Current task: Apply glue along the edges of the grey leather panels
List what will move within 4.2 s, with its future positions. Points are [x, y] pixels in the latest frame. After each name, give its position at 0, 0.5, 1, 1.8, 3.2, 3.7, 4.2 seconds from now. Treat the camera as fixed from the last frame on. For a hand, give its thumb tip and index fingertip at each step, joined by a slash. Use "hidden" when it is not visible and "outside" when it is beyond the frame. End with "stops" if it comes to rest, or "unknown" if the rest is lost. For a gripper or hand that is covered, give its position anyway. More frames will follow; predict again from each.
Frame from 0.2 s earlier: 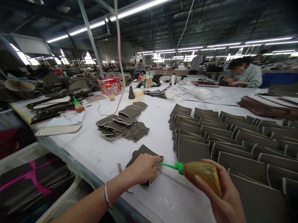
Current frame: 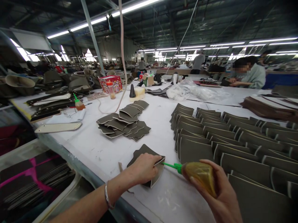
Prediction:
glue bottle with green nozzle: [198, 175] [196, 171] [198, 171] [197, 170] [189, 188] [191, 182] [197, 170]
right hand: [194, 177]/[201, 163] [190, 172]/[195, 159] [191, 169]/[197, 158] [193, 170]/[198, 159] [187, 185]/[191, 171] [188, 181]/[192, 168] [191, 174]/[198, 162]

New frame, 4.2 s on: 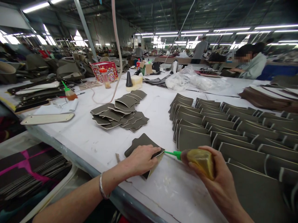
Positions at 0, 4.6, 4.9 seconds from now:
glue bottle with green nozzle: [198, 160] hidden [242, 198]
grey leather panel: [144, 154] [196, 149] [196, 149]
left hand: [155, 158]/[162, 151] [154, 174]/[150, 164] [149, 175]/[151, 166]

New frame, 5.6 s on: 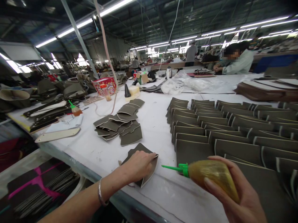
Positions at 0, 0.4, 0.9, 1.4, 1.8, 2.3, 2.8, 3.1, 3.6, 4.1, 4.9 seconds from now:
glue bottle with green nozzle: [210, 177] [185, 164] [183, 163] [186, 166] [185, 168] [187, 167] [182, 182] [182, 182] [184, 179] [187, 174] [218, 178]
left hand: [148, 162]/[154, 161] [151, 161]/[156, 159] [152, 161]/[159, 160] [152, 161]/[160, 158] [152, 161]/[160, 158] [153, 160]/[160, 156] [152, 160]/[159, 155] [152, 161]/[158, 154] [153, 161]/[159, 155] [153, 161]/[159, 155] [139, 154]/[137, 144]
right hand: [206, 174]/[209, 159] [178, 166]/[183, 150] [177, 166]/[181, 151] [180, 167]/[183, 153] [181, 167]/[184, 153] [183, 168]/[186, 155] [179, 176]/[183, 163] [179, 179]/[183, 165] [180, 178]/[184, 164] [183, 171]/[187, 158] [225, 170]/[211, 166]

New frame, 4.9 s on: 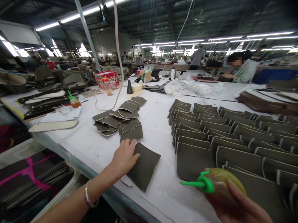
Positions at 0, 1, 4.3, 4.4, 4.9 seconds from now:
glue bottle with green nozzle: [221, 186] hidden hidden hidden [187, 174]
grey leather panel: [142, 165] [214, 180] [186, 160] stops
grey leather panel: [132, 133] [132, 133] [136, 158] stops
left hand: [139, 153]/[138, 143] [178, 173]/[174, 168] [148, 178]/[147, 167] [147, 175]/[147, 166] [143, 165]/[153, 159]

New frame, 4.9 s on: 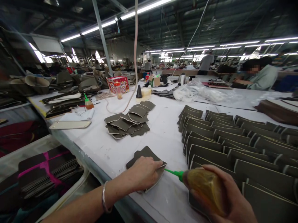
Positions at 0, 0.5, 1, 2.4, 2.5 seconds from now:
glue bottle with green nozzle: [204, 188] [195, 185] [197, 184] [190, 202] [191, 197]
right hand: [195, 188]/[202, 168] [197, 190]/[194, 168] [192, 183]/[195, 167] [186, 198]/[189, 180] [187, 194]/[191, 178]

